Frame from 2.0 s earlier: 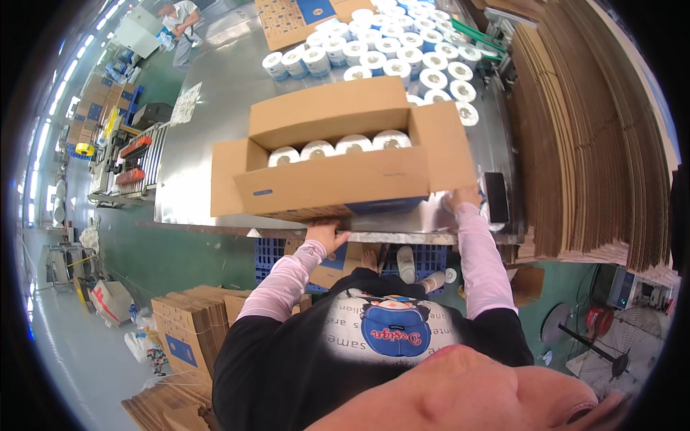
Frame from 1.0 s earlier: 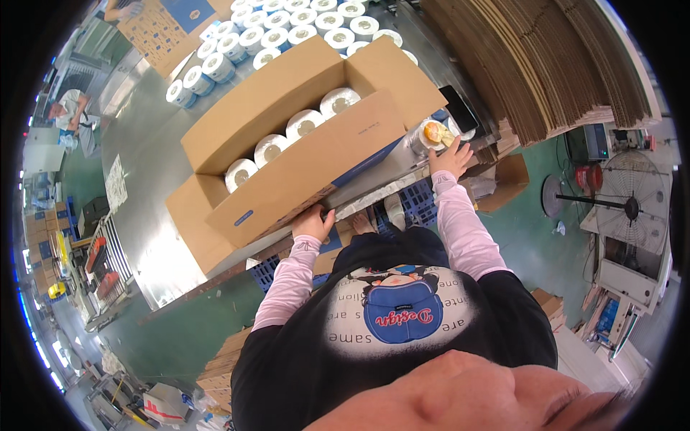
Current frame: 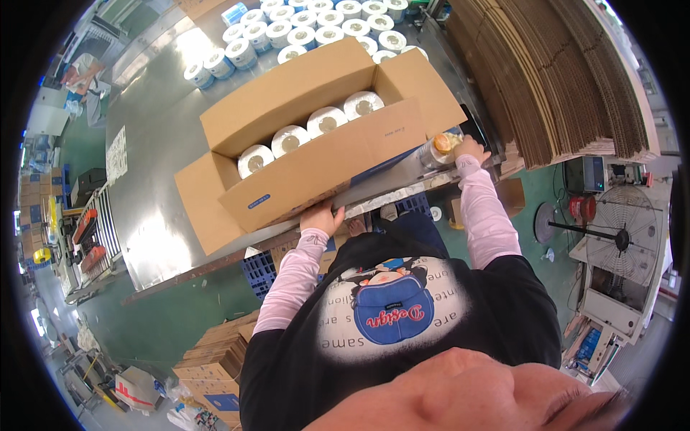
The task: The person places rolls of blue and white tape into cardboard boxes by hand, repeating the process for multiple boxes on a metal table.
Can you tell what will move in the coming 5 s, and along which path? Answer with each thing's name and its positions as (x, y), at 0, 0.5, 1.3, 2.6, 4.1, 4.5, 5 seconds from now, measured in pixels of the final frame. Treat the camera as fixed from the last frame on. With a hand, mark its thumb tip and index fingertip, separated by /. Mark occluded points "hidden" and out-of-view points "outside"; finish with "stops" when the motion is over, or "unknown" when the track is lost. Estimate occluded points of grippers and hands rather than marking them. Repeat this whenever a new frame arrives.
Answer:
brown cardboard box with blue print: (315, 142) (315, 142) (315, 142) (305, 152) (304, 139) (304, 139) (315, 153)
pair of blue and white rolls: hidden hidden hidden hidden (277, 43) (241, 138) (238, 145)
pair of blue and white rolls: hidden hidden hidden hidden (358, 59) (297, 95) (282, 127)
left hand: (342, 210)/(329, 210) (341, 210)/(328, 210) (341, 214)/(328, 206) (216, 158)/(211, 137) (263, 64)/(257, 59) (244, 170)/(245, 159) (264, 94)/(270, 82)
right hand: (462, 145)/(464, 141) (436, 145)/(441, 138) (450, 147)/(449, 137) (400, 168)/(397, 166) (356, 61)/(358, 62) (321, 112)/(302, 103) (338, 92)/(335, 88)

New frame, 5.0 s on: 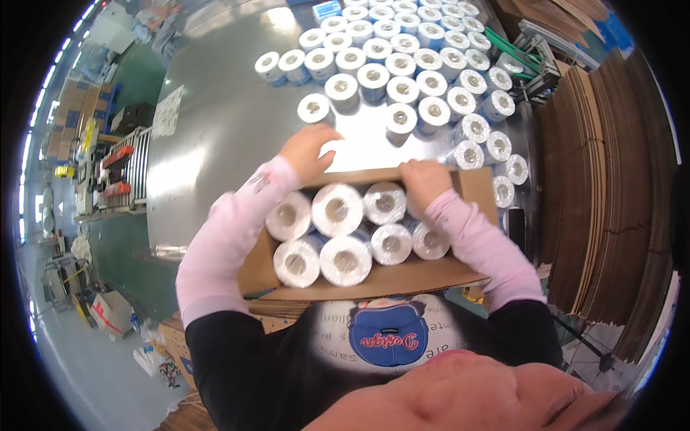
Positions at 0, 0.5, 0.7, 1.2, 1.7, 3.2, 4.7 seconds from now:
brown cardboard box with blue print: (364, 232) (371, 207) (371, 207) (371, 207) (371, 207) (371, 207) (358, 211)
pair of blue and white rolls: (401, 106) (398, 110) (389, 121) (388, 188) (379, 215) (379, 216) (385, 216)
pair of blue and white rolls: (471, 142) (471, 149) (469, 143) (498, 104) (434, 204) (429, 209) (434, 221)
left hand: (332, 154)/(342, 142) (393, 123)/(401, 114) (391, 130)/(391, 118) (383, 199)/(391, 169) (378, 227)/(384, 215) (380, 234)/(396, 210) (240, 232)/(214, 218)
right hand: (409, 179)/(408, 174) (470, 161)/(464, 143) (467, 153)/(463, 142) (508, 130)/(499, 109) (443, 214)/(439, 210) (432, 227)/(429, 223) (400, 192)/(396, 154)

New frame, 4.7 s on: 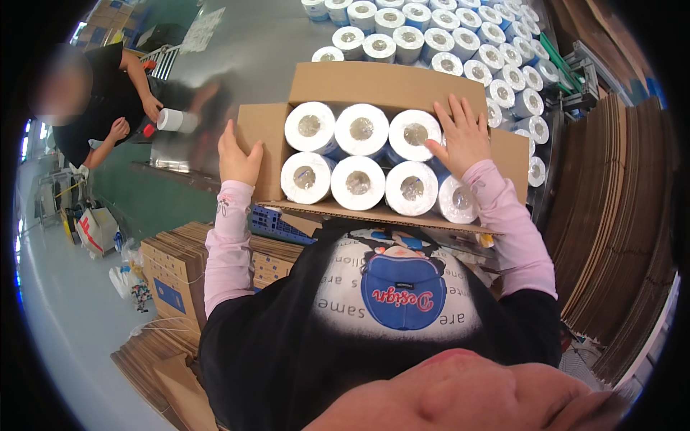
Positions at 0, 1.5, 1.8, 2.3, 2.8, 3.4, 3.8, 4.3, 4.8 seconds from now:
brown cardboard box with blue print: (383, 153) (401, 151) (401, 156) (399, 155) (399, 153) (396, 156) (397, 157) (356, 152) (265, 28)
left hand: (257, 143)/(233, 123) (344, 129)/(342, 104) (347, 146)/(345, 119) (349, 144)/(346, 119) (345, 138)/(343, 114) (343, 140)/(342, 118) (336, 153)/(334, 122) (281, 170)/(294, 164) (245, 58)/(246, 61)
right hand: (433, 143)/(439, 105) (494, 154)/(495, 137) (500, 158)/(502, 141) (503, 160)/(508, 143) (501, 155)/(505, 138) (500, 158)/(504, 141) (500, 156)/(500, 140) (473, 167)/(467, 156) (276, 42)/(279, 42)

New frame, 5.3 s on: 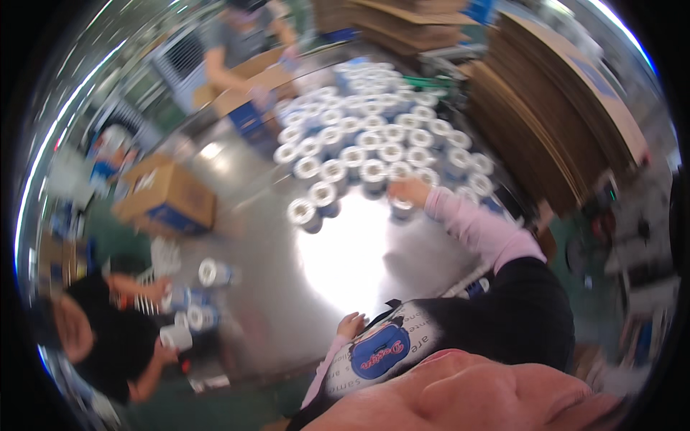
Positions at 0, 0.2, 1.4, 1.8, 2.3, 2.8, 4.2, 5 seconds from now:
brown cardboard box with blue print: (571, 75) (571, 75) (459, 106) (365, 328) (353, 347) (368, 272) (369, 249) (358, 296)
left hand: (359, 317)/(355, 313) (339, 316)/(337, 313) (347, 284)/(335, 275) (230, 295)/(211, 299) (235, 322)/(198, 321) (337, 315)/(304, 279) (276, 337)/(284, 319) (238, 302)/(220, 303)
right hand: (391, 194)/(388, 194) (542, 77)/(550, 75) (581, 151)/(570, 137) (467, 293)/(446, 279) (456, 279)/(427, 292) (398, 242)/(395, 240) (468, 196)/(455, 207) (425, 200)/(414, 176)

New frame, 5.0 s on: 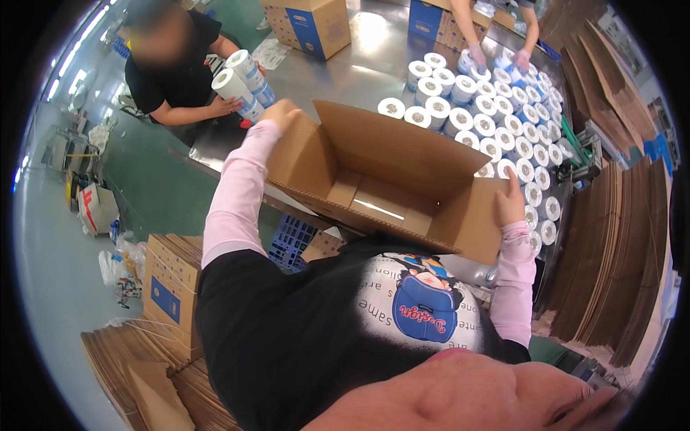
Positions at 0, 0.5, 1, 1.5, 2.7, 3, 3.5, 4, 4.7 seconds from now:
brown cardboard box with blue print: (386, 189) (405, 204) (399, 200) (394, 212) (398, 202) stops
pair of blue and white rolls: (404, 113) (404, 113) (404, 113) (405, 114) (441, 192) (418, 210) (411, 209) stops
pair of blue and white rolls: hidden hidden hidden hidden (495, 207) (445, 226) (442, 216) stops
pair of blue and white rolls: hidden hidden hidden hidden hidden hidden hidden (447, 165) (393, 105)
pair of blue and white rolls: hidden hidden hidden hidden hidden hidden (528, 221) (504, 235) (534, 187)
left hand: (298, 113)/(284, 104) (331, 134)/(341, 121) (372, 109)/(356, 122) (408, 129)/(399, 112) (421, 180)/(432, 168) (414, 224)/(419, 215) (462, 159)/(468, 152) (446, 181)/(448, 169) (384, 100)/(392, 102)
right hand: (496, 189)/(505, 166) (512, 185)/(511, 174) (485, 160)/(496, 164) (448, 184)/(452, 181) (520, 200)/(514, 189) (452, 232)/(450, 224) (468, 199)/(474, 175) (502, 236)/(512, 235) (557, 185)/(545, 172)

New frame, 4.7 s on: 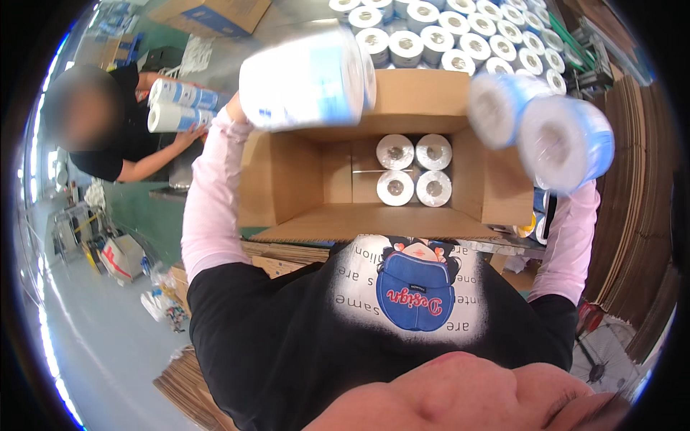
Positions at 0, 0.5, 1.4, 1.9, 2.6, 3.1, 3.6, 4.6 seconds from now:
pair of blue and white rolls: (307, 81) (315, 173) hidden hidden hidden hidden hidden hidden
pair of blue and white rolls: (539, 127) (352, 171) (363, 169) (369, 168) hidden hidden hidden hidden
pair of blue and white rolls: hidden hidden (461, 86) (474, 57) (303, 175) (318, 162) hidden hidden
pair of blue and white rolls: hidden hidden (519, 119) (486, 135) (347, 172) stops
pair of blue and white rolls: hidden hidden hidden hidden hidden (391, 49) (380, 72) (383, 169)
pair of blue and white rolls: hidden hidden hidden hidden hidden (506, 59) (506, 80) (461, 158)
left hand: (292, 80)/(306, 76) (311, 188)/(323, 172) (458, 101)/(467, 92) (456, 60)/(448, 54) (307, 187)/(316, 176) (388, 41)/(380, 32) (387, 75)/(378, 61) (381, 188)/(392, 167)
right hand: (570, 123)/(551, 104) (358, 182)/(350, 171) (515, 113)/(524, 111) (498, 132)/(500, 128) (343, 193)/(336, 178) (442, 120)/(448, 97) (499, 83)/(507, 73) (475, 173)/(466, 157)

